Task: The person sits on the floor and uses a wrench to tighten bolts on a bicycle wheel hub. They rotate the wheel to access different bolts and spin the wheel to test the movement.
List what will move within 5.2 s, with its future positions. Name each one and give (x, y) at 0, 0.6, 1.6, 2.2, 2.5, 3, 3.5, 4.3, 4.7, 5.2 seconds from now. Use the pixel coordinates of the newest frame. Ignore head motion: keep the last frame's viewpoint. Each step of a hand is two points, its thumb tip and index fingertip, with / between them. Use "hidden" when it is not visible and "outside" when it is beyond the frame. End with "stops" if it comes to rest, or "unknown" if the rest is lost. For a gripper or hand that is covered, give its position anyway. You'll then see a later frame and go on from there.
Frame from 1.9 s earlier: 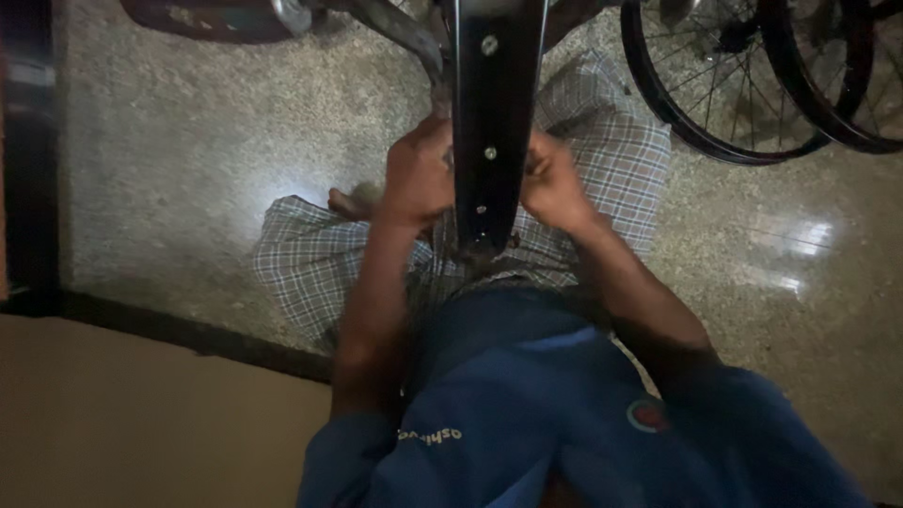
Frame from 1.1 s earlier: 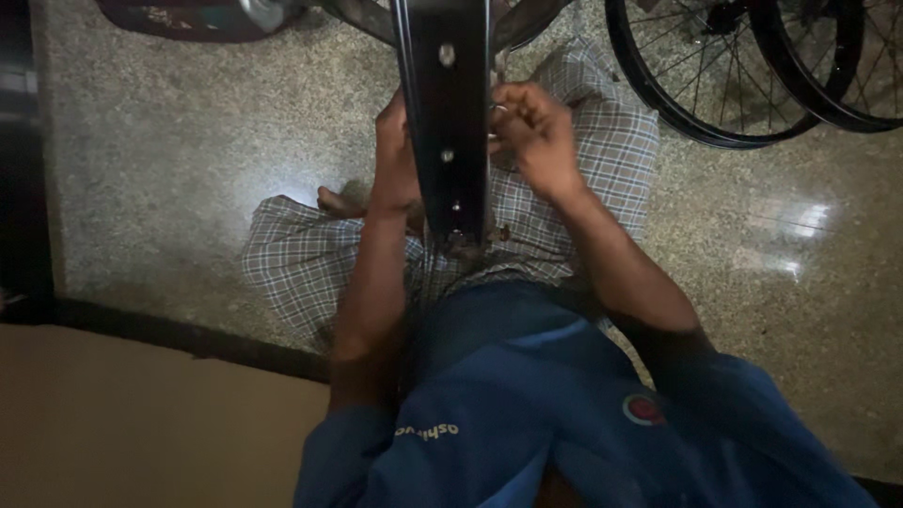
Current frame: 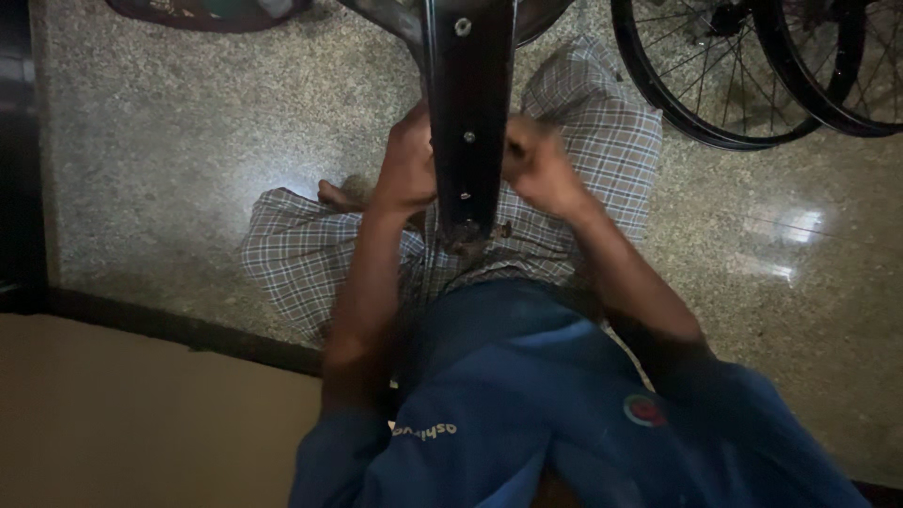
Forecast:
small metal spoke wrench: (514, 148) hidden hidden hidden (523, 97) stops
left hand: (471, 140)/(463, 100) (428, 211)/(451, 203) (440, 208)/(475, 134) (466, 109)/(455, 94) (427, 160)/(372, 27) (408, 141)/(423, 157) (414, 124)/(417, 128) (445, 190)/(446, 161) (473, 192)/(454, 159) (473, 191)/(460, 167)
right hand: (496, 153)/(483, 145) (479, 252)/(474, 232) (482, 255)/(468, 220) (477, 148)/(480, 138) (527, 101)/(524, 90) (502, 107)/(522, 73) (500, 105)/(516, 80) (496, 94)/(515, 78) stops

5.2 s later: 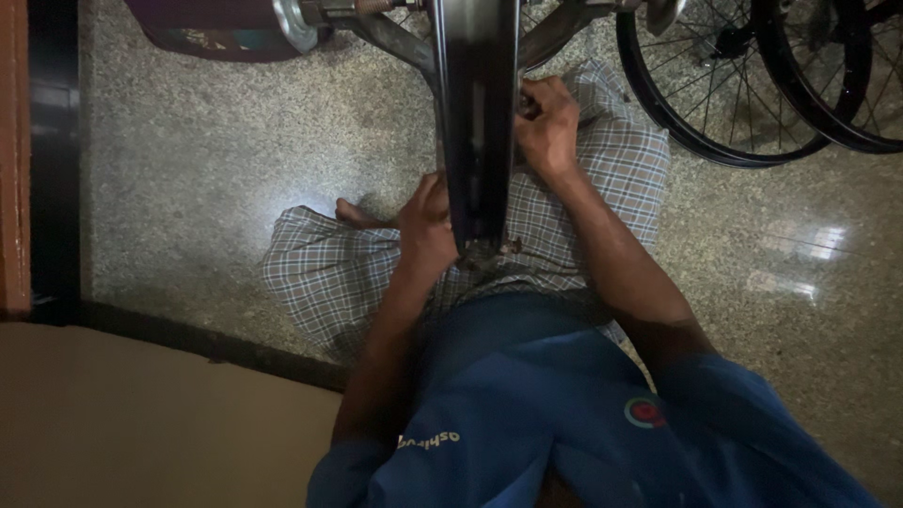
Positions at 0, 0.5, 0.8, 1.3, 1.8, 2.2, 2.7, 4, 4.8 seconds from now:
black spoked bicycle wheel: (476, 120) (476, 120) (476, 120) (467, 118) (465, 119) (427, 123) (436, 122) (447, 121) (439, 121)
small metal spoke wrench: (526, 104) (527, 104) (530, 102) (525, 99) (525, 102) (481, 128) (484, 133) (498, 149) (490, 136)
left hand: (477, 199)/(465, 175) (478, 197)/(471, 188) (476, 252)/(466, 239) (476, 247)/(460, 248) (473, 191)/(472, 171) (433, 152)/(439, 147) (453, 147)/(457, 125) (477, 142)/(462, 117) (440, 138)/(461, 133)
right hand: (504, 99)/(521, 84) (503, 101)/(522, 86) (504, 101)/(526, 85) (504, 110)/(525, 84) (506, 111)/(530, 85) (490, 129)/(488, 108) (481, 147)/(481, 139) (480, 158)/(474, 150) (479, 146)/(469, 125)

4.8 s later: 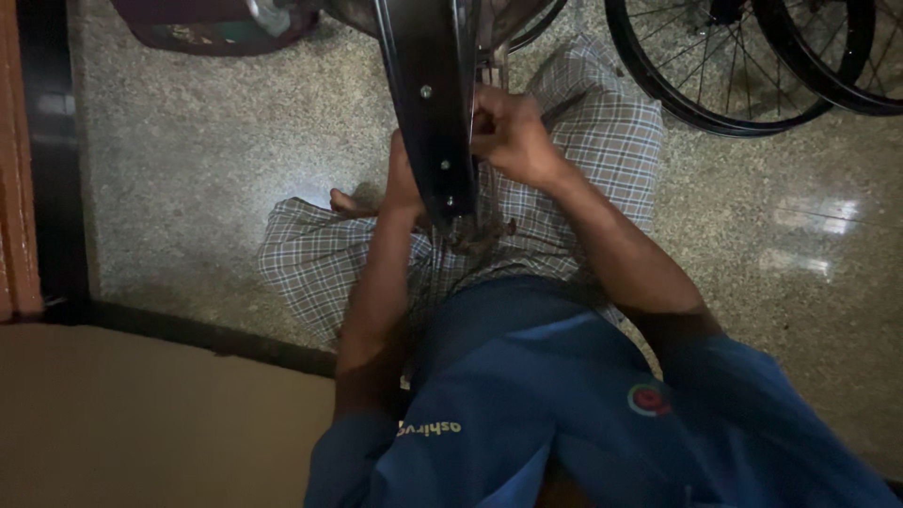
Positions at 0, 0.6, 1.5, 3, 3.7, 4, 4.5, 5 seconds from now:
black spoked bicycle wheel: (432, 110) (445, 109) (459, 108) (437, 113) (468, 112) (456, 114) stops
small metal spoke wrench: (481, 123) hidden hidden (485, 112) (495, 119) (499, 122) (507, 129) hidden
left hand: (430, 127)/(451, 121) (493, 140)/(479, 125) (440, 197)/(463, 185) (447, 122)/(456, 116) (462, 123)/(461, 99) (457, 116)/(450, 101) (461, 110)/(458, 102) (436, 194)/(463, 173)
right hand: (470, 134)/(459, 113) (487, 164)/(480, 144) (479, 237)/(475, 217) (485, 112)/(471, 106) (483, 123)/(468, 112) (484, 123)/(473, 115) (505, 119)/(499, 131) (480, 233)/(474, 211)

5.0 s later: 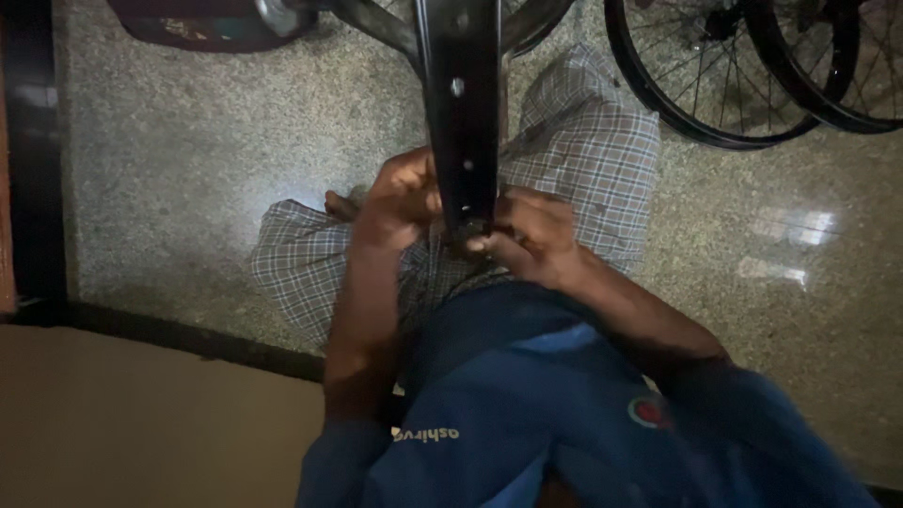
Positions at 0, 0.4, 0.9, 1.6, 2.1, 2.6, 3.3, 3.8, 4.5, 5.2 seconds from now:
small metal spoke wrench: hidden hidden hidden (508, 121) (513, 93) stops
left hand: (440, 199)/(466, 177) (477, 133)/(464, 120) (445, 203)/(474, 152) (463, 132)/(444, 105) (406, 59)/(398, 29) (396, 176)/(444, 96) (413, 150)/(422, 163) (437, 159)/(438, 151) (436, 161)/(440, 154) (465, 177)/(458, 158)
right hand: (482, 238)/(477, 215) (485, 178)/(478, 163) (482, 247)/(477, 222) (496, 120)/(486, 115) (497, 94)/(506, 78) (495, 88)/(508, 81) (502, 84)/(508, 79) (497, 87)/(508, 77) (495, 85)/(509, 81) (503, 84)/(512, 84)

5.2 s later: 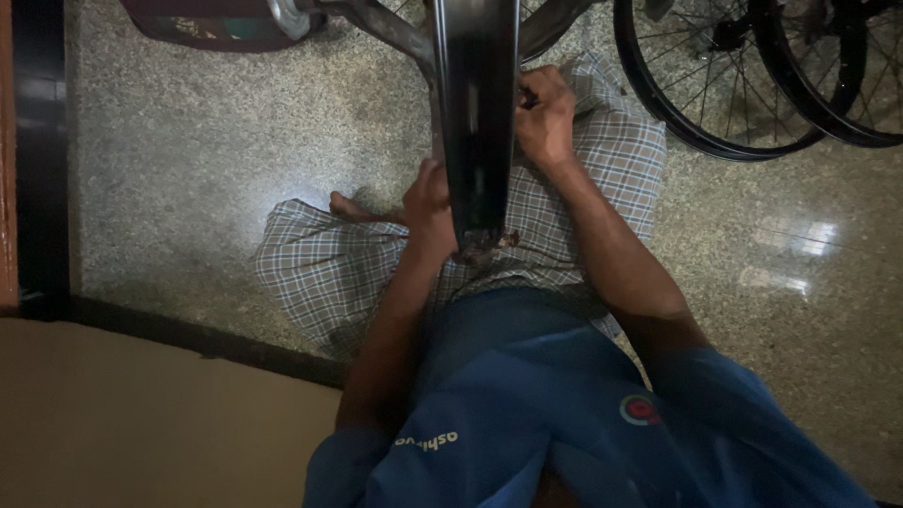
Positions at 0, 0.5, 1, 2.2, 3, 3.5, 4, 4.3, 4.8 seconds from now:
black spoked bicycle wheel: (476, 116) (474, 116) (438, 111) (456, 109) (451, 106) (452, 111) (451, 108) (452, 108) (445, 97)
small metal spoke wrench: (525, 97) (525, 97) (516, 95) hidden (496, 143) (497, 131) (497, 141) (494, 142) (495, 153)
left hand: (471, 181)/(464, 162) (472, 238)/(456, 237) (422, 164)/(437, 174) (481, 155)/(476, 147) (482, 160)/(478, 138) (460, 138)/(451, 117) (471, 161)/(469, 137) (461, 144)/(461, 127) (463, 172)/(465, 153)
right hand: (510, 90)/(519, 90) (499, 92)/(519, 83) (525, 94)/(522, 74) (490, 203)/(485, 192) (491, 161)/(485, 142) (483, 134)/(473, 132) (477, 150)/(473, 140) (469, 155)/(467, 128) (482, 171)/(476, 163)

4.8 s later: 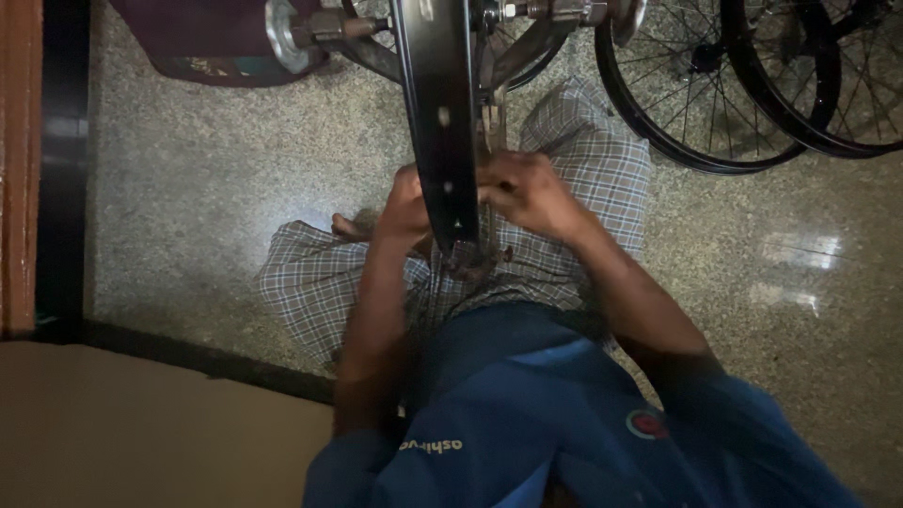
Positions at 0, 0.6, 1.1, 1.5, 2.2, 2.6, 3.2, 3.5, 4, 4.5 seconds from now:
small metal spoke wrench: (491, 172) (493, 184) (514, 131) (554, 142) (523, 152) (522, 151) (521, 148) (498, 173) (491, 184) (488, 188)
left hand: (460, 191)/(462, 172) (476, 184)/(466, 172) (376, 157)/(376, 45) (435, 171)/(437, 161) (432, 100)/(425, 94) (431, 100)/(425, 96) (426, 96)/(426, 89) (427, 96)/(427, 90) stops
right hand: (479, 190)/(473, 182) (484, 199)/(479, 177) (524, 138)/(525, 121) (553, 145)/(555, 129) (519, 154)/(518, 138) (519, 156)/(514, 139) (529, 154)/(523, 135) (506, 177)/(501, 178) (487, 197)/(487, 197) (482, 207)/(479, 196)

